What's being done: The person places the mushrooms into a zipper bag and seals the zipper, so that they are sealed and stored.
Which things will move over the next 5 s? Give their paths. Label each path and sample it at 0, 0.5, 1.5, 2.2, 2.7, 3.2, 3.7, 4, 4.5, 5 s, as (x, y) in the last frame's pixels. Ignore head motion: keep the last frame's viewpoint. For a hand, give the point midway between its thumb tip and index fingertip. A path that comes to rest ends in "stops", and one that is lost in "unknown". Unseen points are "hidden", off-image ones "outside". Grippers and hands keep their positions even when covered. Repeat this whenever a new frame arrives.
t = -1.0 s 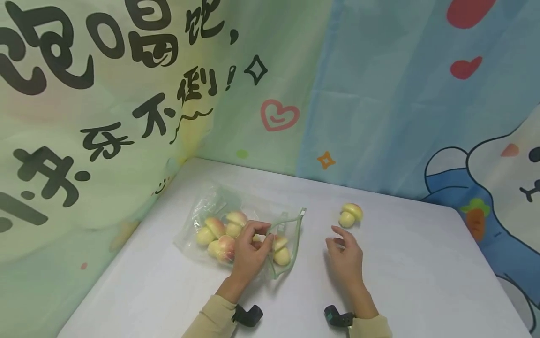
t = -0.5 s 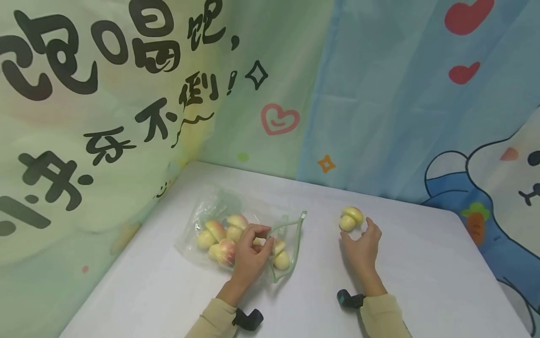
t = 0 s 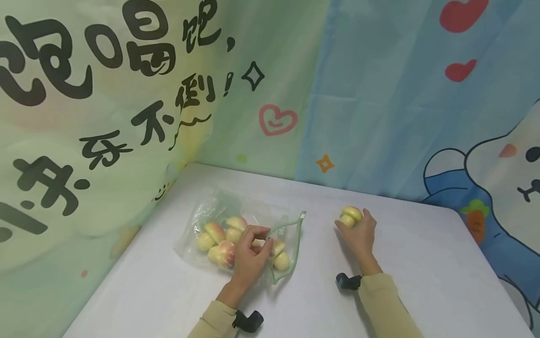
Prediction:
yellow toy mushroom: (350, 217) (349, 219) (323, 245) (308, 246) (296, 251) (287, 253) (283, 253) stops
right hand: (356, 214) (356, 217) (331, 244) (317, 246) (305, 250) (294, 251) (288, 250) (284, 250) (290, 248) (318, 236)

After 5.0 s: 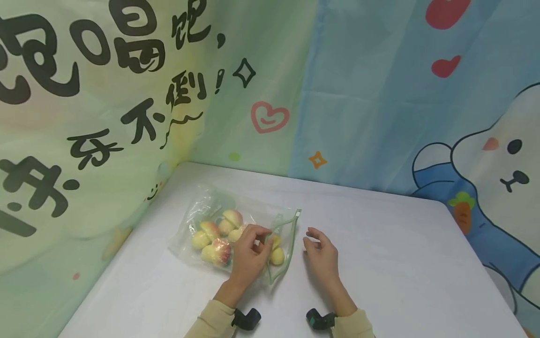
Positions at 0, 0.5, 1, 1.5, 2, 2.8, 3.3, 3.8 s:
left hand: (278, 235) (288, 241) (302, 262) (303, 224) (297, 208) (292, 197) stops
right hand: (312, 231) (304, 211) (303, 209) (303, 209) (300, 210) (295, 229) (294, 259) (295, 284)

